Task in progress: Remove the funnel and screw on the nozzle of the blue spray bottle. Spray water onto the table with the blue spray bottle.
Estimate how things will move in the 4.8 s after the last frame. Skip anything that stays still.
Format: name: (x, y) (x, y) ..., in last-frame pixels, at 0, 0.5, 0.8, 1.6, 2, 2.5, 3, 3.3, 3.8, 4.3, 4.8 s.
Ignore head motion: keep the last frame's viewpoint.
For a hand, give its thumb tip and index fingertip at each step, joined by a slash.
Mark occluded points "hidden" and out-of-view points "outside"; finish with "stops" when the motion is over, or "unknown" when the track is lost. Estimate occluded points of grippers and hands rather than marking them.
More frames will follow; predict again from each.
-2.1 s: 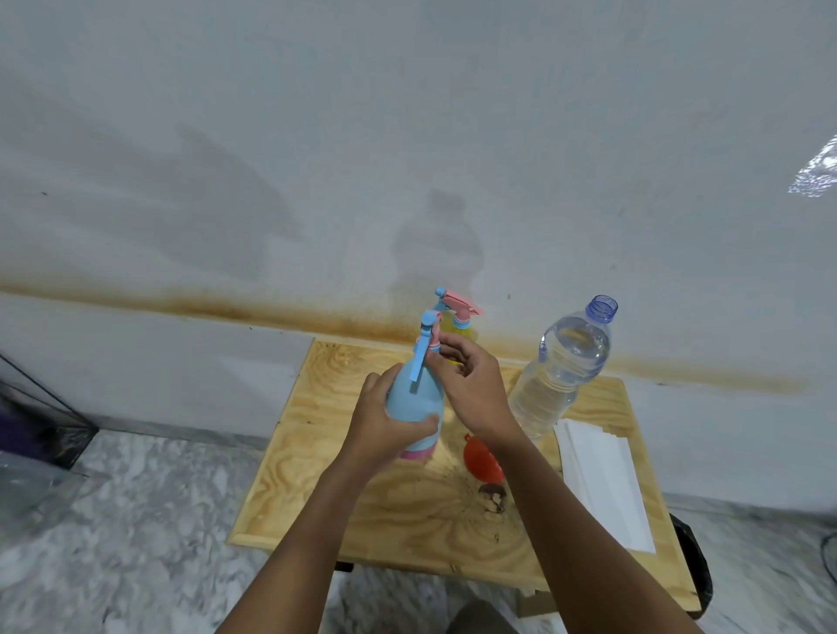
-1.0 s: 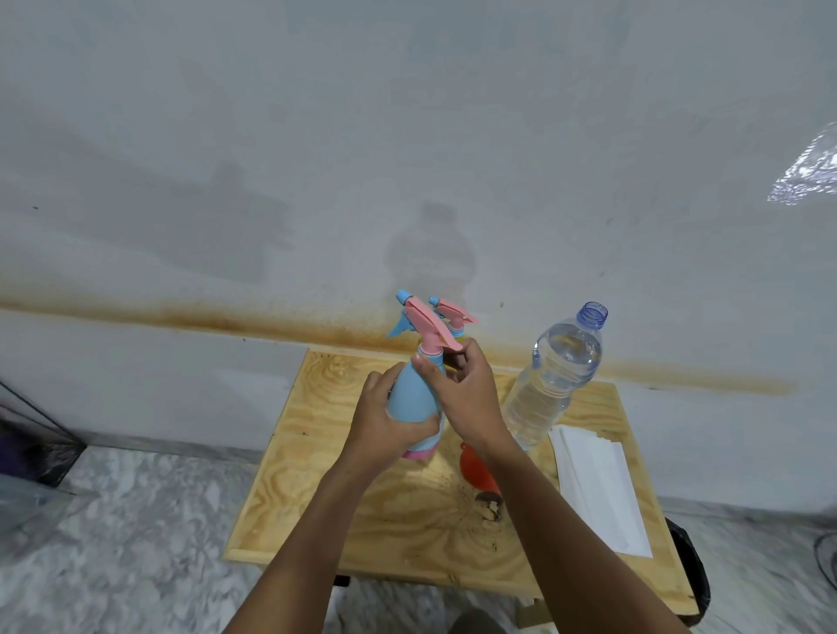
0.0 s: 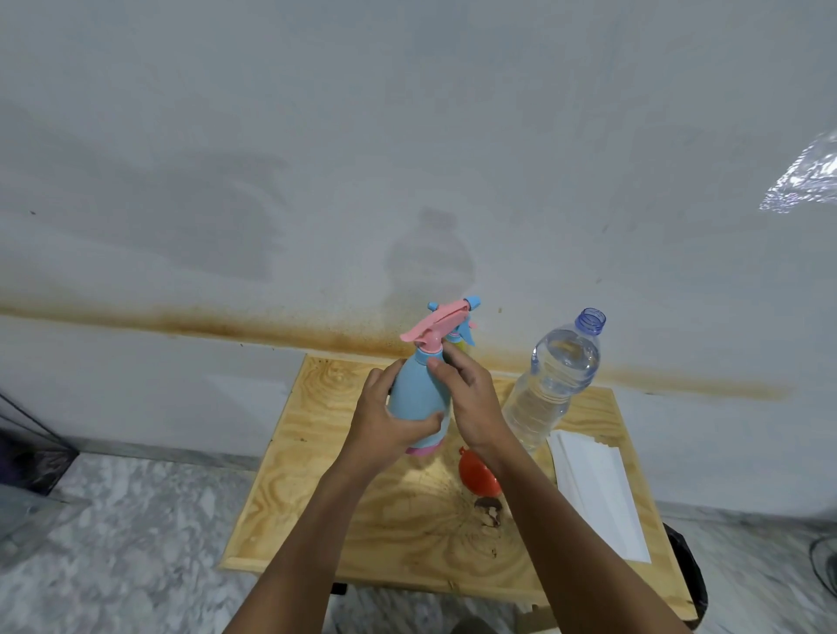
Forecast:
blue spray bottle: (420, 400) (424, 401) (432, 408) (444, 415) (452, 422) (465, 443) (505, 530) (502, 554) (498, 554) (502, 555) (504, 549)
pink and blue spray nozzle: (439, 323) (440, 328) (442, 334) (441, 329) (448, 328) (480, 352) (468, 433) (474, 450) stops
left hand: (443, 413)/(419, 358) (447, 412)/(424, 357) (453, 418)/(431, 362) (467, 424)/(447, 371) (468, 433)/(454, 385) (465, 460)/(450, 413) (411, 483)/(377, 441) stops
right hand: (425, 358)/(419, 349) (425, 359)/(426, 347) (440, 358)/(426, 345) (441, 360)/(439, 355) (443, 362)/(449, 359) (466, 376)/(450, 378) (457, 442)/(446, 449) (461, 452)/(460, 471) (462, 459)/(463, 477) (465, 456)/(460, 479) (465, 454)/(457, 472)

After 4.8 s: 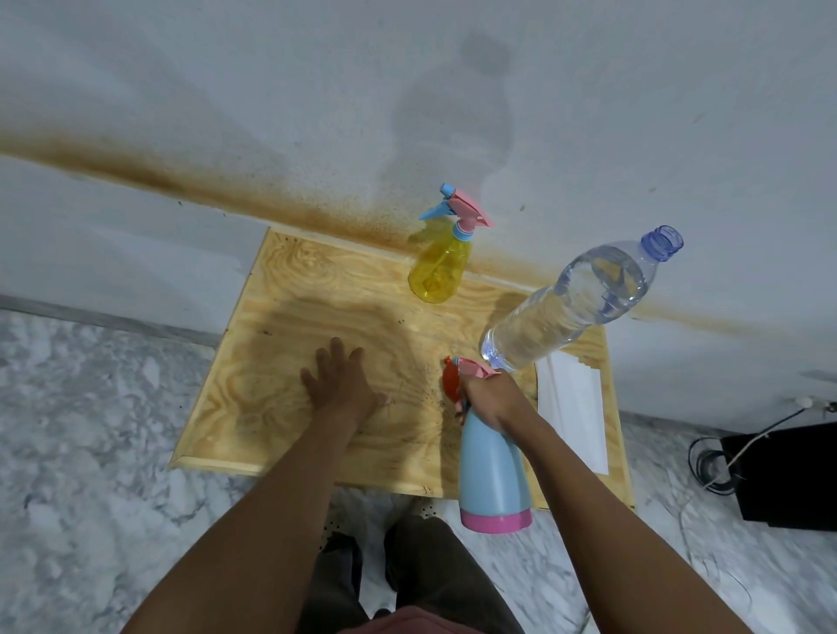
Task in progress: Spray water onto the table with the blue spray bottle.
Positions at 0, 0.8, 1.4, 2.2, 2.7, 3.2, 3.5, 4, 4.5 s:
blue spray bottle: (493, 469) (489, 466) (495, 466) (500, 446) (473, 373) (401, 294) (381, 268) (379, 247) (382, 243)
pink and blue spray nozzle: (471, 369) (471, 366) (472, 367) (500, 350) (497, 278) (422, 231) (391, 223) (383, 210) (385, 203)
left hand: (391, 395)/(358, 348) (391, 396)/(358, 349) (391, 396)/(358, 348) (409, 391)/(378, 353) (472, 398)/(464, 347) (420, 323)/(388, 283) (398, 297)/(369, 265) (382, 275)/(370, 241) (402, 262)/(376, 237)
right hand: (464, 372)/(450, 389) (458, 366)/(454, 395) (463, 364)/(448, 386) (477, 357)/(463, 340) (471, 294)/(464, 288) (407, 267)/(424, 254) (390, 250)/(396, 241) (389, 253)/(391, 230) (395, 257)/(396, 235)

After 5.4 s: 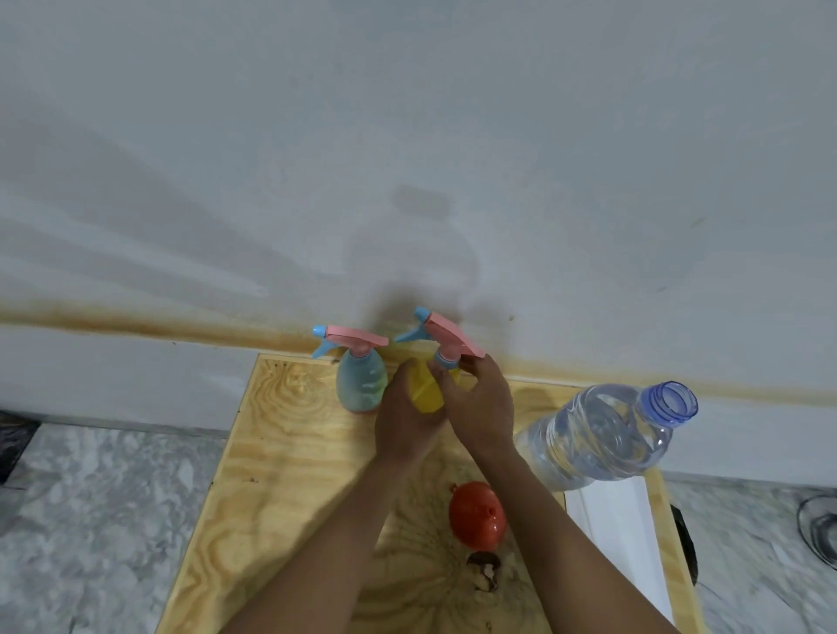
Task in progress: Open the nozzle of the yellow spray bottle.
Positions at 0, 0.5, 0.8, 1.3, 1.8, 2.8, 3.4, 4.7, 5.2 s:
yellow spray bottle: (430, 388) (422, 441) (429, 497) (436, 509) (425, 512) (412, 487) (402, 504) (366, 502) (365, 505)
pink and blue spray nozzle: (446, 336) (444, 366) (425, 392) (465, 393) (458, 381) (432, 385) (521, 401) (430, 444) (419, 454)
left hand: (461, 399)/(420, 365) (458, 462)/(422, 404) (460, 514)/(449, 447) (479, 533)/(458, 457) (468, 510)/(451, 471) (456, 503)/(411, 424) (436, 521)/(401, 444) (399, 512)/(367, 467) (399, 515)/(368, 472)
right hand: (435, 361)/(453, 351) (425, 408)/(443, 387) (425, 434)/(413, 417) (443, 432)/(443, 401) (421, 429)/(445, 405) (417, 412)/(433, 383) (499, 402)/(495, 376) (424, 458)/(440, 463) (436, 466)/(447, 454)

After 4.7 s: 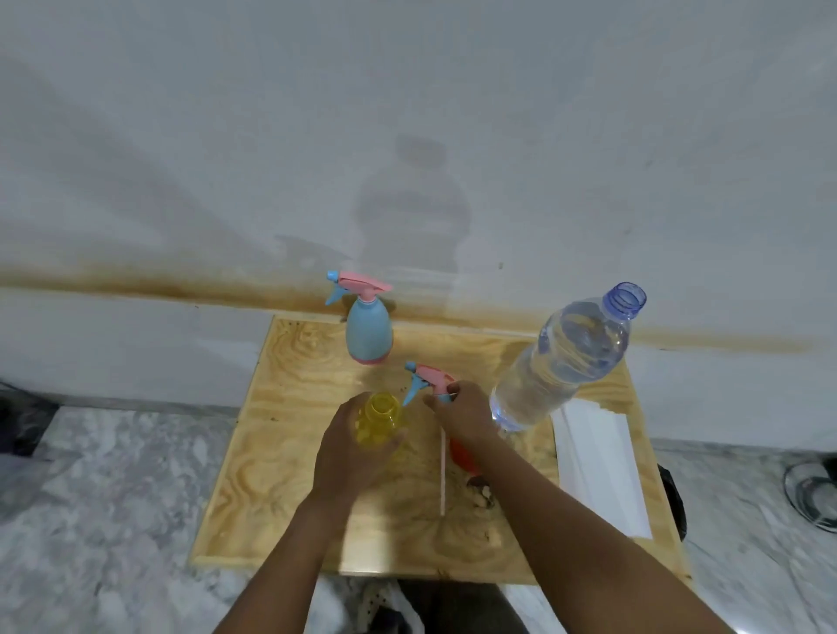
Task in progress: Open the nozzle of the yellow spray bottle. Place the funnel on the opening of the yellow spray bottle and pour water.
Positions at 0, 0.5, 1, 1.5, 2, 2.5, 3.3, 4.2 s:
yellow spray bottle: (377, 421) (376, 421) (381, 429) (377, 439) (377, 439) (377, 439) (377, 432) (401, 427)
pink and blue spray nozzle: (432, 379) (423, 387) (431, 400) stops
red funnel: (463, 455) (467, 451) (470, 448) (463, 417) (393, 376) stops
left hand: (405, 432)/(377, 397) (405, 433)/(378, 401) (407, 434)/(376, 399) (413, 441)/(363, 376) (362, 371)/(367, 371) (365, 368)/(356, 404) (405, 435)/(372, 392) (432, 432)/(412, 398)
right hand: (427, 392)/(441, 398) (437, 397)/(447, 390) (472, 437)/(479, 426) (481, 396)/(494, 390) (426, 347)/(416, 358) (416, 381)/(412, 383) (457, 388)/(451, 385) (537, 381)/(584, 336)

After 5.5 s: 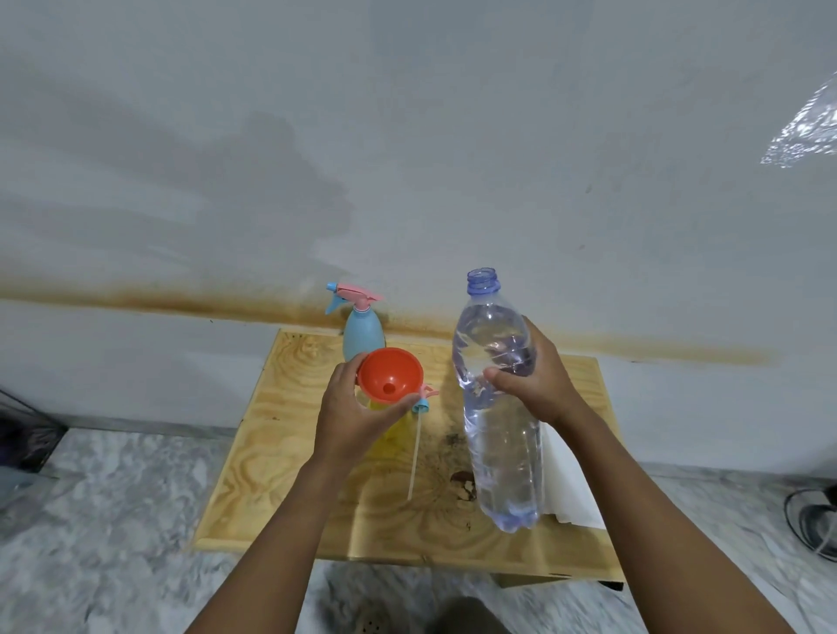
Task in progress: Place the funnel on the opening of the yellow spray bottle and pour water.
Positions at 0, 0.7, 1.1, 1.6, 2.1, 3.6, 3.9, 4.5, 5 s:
clear plastic water bottle: (498, 405) (502, 488) (505, 492) (510, 498) (513, 501) (488, 418) (498, 378) (506, 368) (509, 361)
right hand: (484, 368)/(486, 322) (449, 420)/(442, 395) (450, 421)/(444, 403) (451, 426)/(448, 410) (453, 428)/(446, 408) (480, 391)/(498, 342) (489, 356)/(526, 321) (487, 356)/(544, 320) (433, 377)/(430, 393)

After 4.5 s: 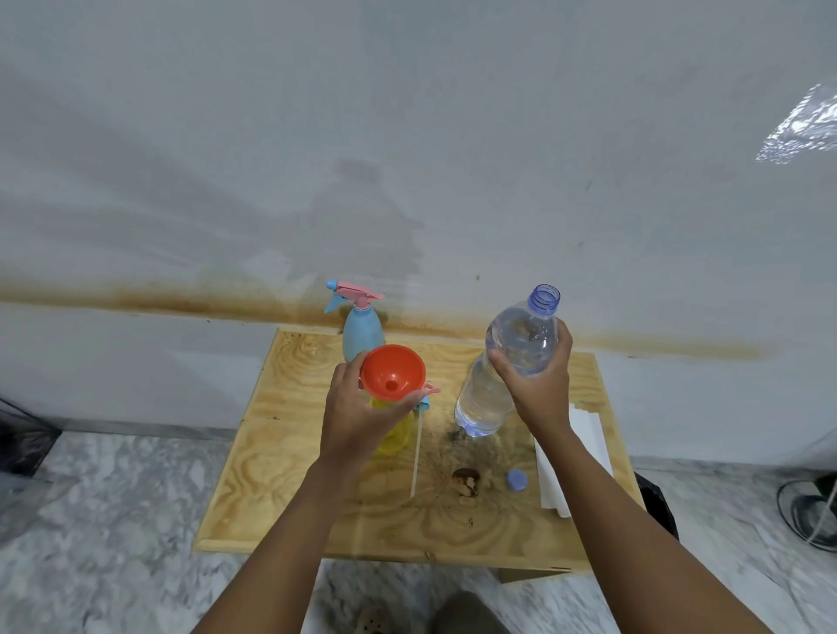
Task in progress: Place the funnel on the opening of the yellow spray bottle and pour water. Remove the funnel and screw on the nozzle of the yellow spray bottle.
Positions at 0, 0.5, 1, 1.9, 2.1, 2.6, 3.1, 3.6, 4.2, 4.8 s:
yellow spray bottle: (392, 426) (392, 426) (385, 419) (389, 418) (390, 416) (389, 416) (390, 416) (386, 412) (379, 411) (363, 420)
pink and blue spray nozzle: (425, 396) (425, 396) (425, 396) (425, 396) (425, 396) (425, 396) (425, 396) (404, 371) (396, 354) (410, 275)
red funnel: (392, 373) (393, 374) (401, 369) (457, 446) (459, 441) (456, 473) (451, 454) (440, 454) stops
left hand: (427, 392)/(379, 350) (426, 396)/(372, 345) (403, 408)/(383, 382) (397, 403)/(386, 385) (397, 403)/(390, 386) (397, 402)/(386, 384) (397, 402)/(386, 384) (406, 428)/(379, 387) (403, 431)/(379, 391) (381, 443)/(355, 399)
right hand: (490, 353)/(545, 316) (436, 375)/(432, 390) (429, 365)/(426, 382) (487, 458)/(490, 463) (488, 456)/(485, 458) (484, 473)/(478, 457) (445, 458)/(462, 434) (424, 398)/(425, 398) (417, 382)/(424, 381) (433, 315)/(433, 301)

